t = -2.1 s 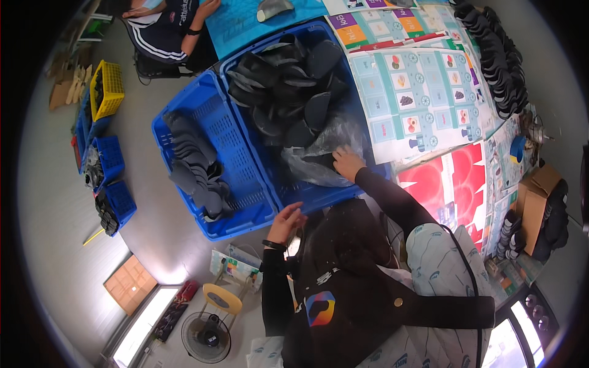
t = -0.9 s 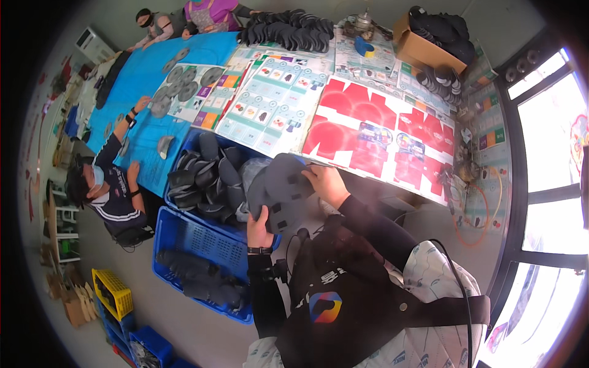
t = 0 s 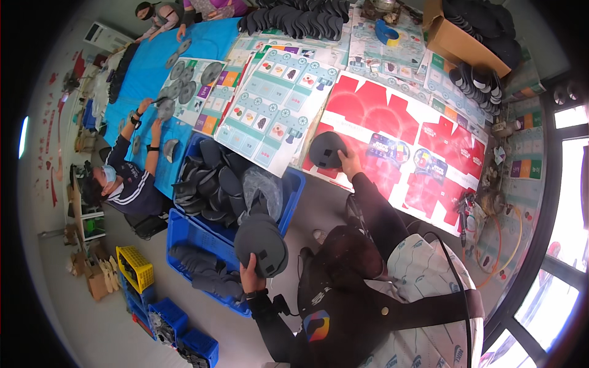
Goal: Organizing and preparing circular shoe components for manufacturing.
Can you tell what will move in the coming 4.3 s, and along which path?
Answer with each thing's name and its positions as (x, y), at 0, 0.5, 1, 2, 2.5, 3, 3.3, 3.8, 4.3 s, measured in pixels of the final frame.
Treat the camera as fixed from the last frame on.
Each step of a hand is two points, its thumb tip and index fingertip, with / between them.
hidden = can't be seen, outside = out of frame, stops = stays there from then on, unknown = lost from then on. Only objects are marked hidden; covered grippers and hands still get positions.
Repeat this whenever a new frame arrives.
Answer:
stack of dark gray fabric discs: (260, 246) (301, 198) (321, 209) (281, 226) (337, 198) (310, 199) (297, 204) (311, 211) (360, 198)
dark gray fabric disc: hidden hidden hidden hidden hidden (395, 188) (386, 181) (384, 178) (373, 182)
left hand: (251, 256)/(249, 247) (293, 206)/(287, 195) (306, 209)/(310, 200) (268, 229)/(268, 219) (325, 199)/(325, 189) (300, 202)/(299, 192) (286, 209)/(283, 197) (300, 215)/(297, 204) (347, 197)/(346, 186)
right hand: (338, 150)/(338, 148) (312, 205)/(324, 188) (348, 205)/(356, 204) (374, 167)/(377, 162) (353, 199)/(363, 187) (408, 196)/(409, 193) (403, 188)/(403, 183) (400, 184)/(402, 181) (378, 200)/(387, 191)

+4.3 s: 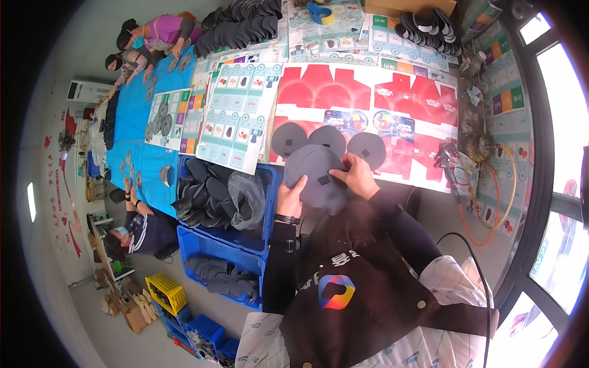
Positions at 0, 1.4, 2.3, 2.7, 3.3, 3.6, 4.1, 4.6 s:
stack of dark gray fabric discs: (315, 175) (313, 167) (260, 155) (266, 142) (284, 137) (278, 142) (282, 140) (325, 127)
left hand: (301, 177)/(300, 167) (298, 170)/(295, 161) (248, 159)/(252, 157) (255, 146)/(258, 142) (272, 138)/(274, 136) (266, 144)/(268, 142) (270, 141)/(272, 139) (306, 127)/(309, 124)
right hand: (332, 173)/(343, 162) (381, 154)/(389, 148) (306, 100)/(311, 101) (305, 105)/(317, 100) (339, 105)/(341, 106) (342, 105)/(343, 107) (341, 108)/(350, 108) (356, 123)/(358, 123)

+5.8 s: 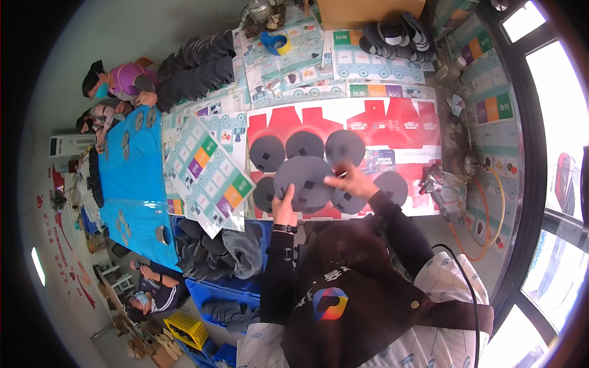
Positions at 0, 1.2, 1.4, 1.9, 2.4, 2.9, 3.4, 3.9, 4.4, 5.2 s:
stack of dark gray fabric discs: (304, 184) (314, 186) (341, 178) (315, 180) (287, 195) (309, 208) (245, 243) stops
left hand: (289, 186)/(289, 179) (305, 187)/(305, 179) (329, 177)/(328, 171) (299, 179)/(305, 175) (278, 198)/(282, 190) (297, 217)/(292, 208) (247, 253)/(238, 254) (216, 220)/(221, 219) (197, 213)/(194, 211) (221, 207)/(214, 212)
right hand: (332, 174)/(341, 167) (388, 154)/(398, 150) (361, 175)/(363, 171) (421, 130)/(420, 127) (422, 129)/(430, 128) (317, 205)/(317, 194) (371, 205)/(371, 201) (395, 212)/(396, 210) (373, 216)/(375, 213) (375, 231)/(377, 230)

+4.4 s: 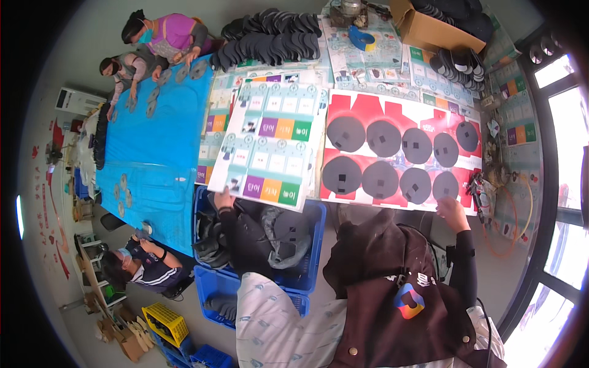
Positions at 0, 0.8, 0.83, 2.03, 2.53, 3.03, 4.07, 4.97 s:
spray gun with hoses: (476, 186) (476, 186) (476, 186) hidden (473, 185) (457, 197) (364, 168) (370, 174)
left hand: (232, 188)/(228, 186) (272, 183)/(261, 188) (271, 184)/(255, 189) (387, 131)/(394, 131) (357, 184)/(365, 185) (323, 260)/(328, 255) (325, 304)/(326, 298) (331, 299)/(332, 293)
right hand: (442, 204)/(441, 203) (442, 218)/(442, 218) (442, 219)/(442, 219) (472, 142)/(465, 139) (469, 199)/(476, 188) (449, 202)/(450, 188) (365, 176)/(358, 168) (375, 171)/(371, 166)

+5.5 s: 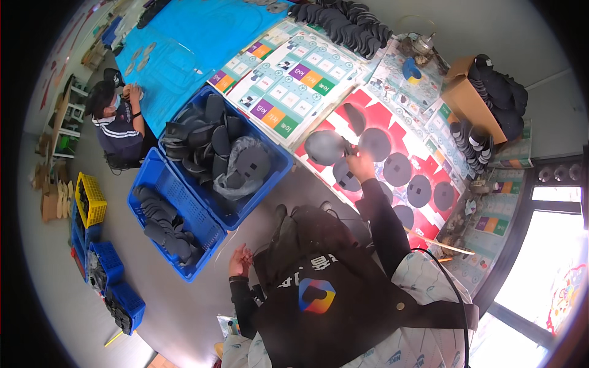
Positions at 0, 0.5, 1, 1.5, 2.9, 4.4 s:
spray gun with hoses: (350, 150) (344, 158) (355, 156) (368, 185) (372, 185) (387, 214)
right hand: (349, 157)/(350, 153) (346, 164)/(344, 158) (362, 165)/(360, 158) (371, 189)/(369, 184) (376, 187)/(375, 187) (393, 218)/(391, 217)

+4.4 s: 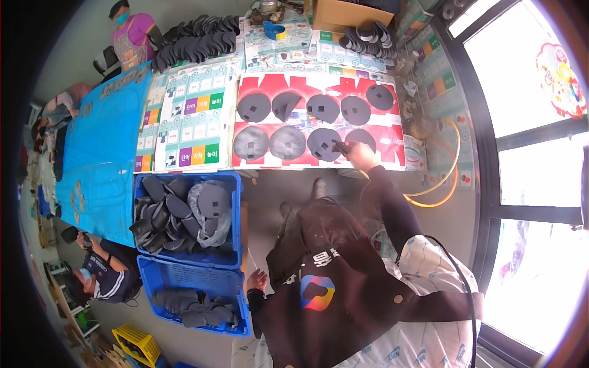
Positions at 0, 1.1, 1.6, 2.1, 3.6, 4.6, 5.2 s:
spray gun with hoses: (341, 148) (337, 133) (348, 135) (340, 146) (379, 141) (378, 142) (384, 149)
left hand: (255, 270)/(259, 268) (260, 258)/(264, 257) (260, 252)/(264, 250) (257, 251)/(262, 248) (253, 239)/(257, 237) (258, 243)/(260, 241) (261, 247)/(263, 240)
right hand: (348, 147)/(347, 148) (343, 134)/(337, 134) (353, 138)/(351, 138) (346, 150)/(344, 147) (385, 144)/(380, 142) (386, 144)/(382, 142) (388, 157)/(387, 153)

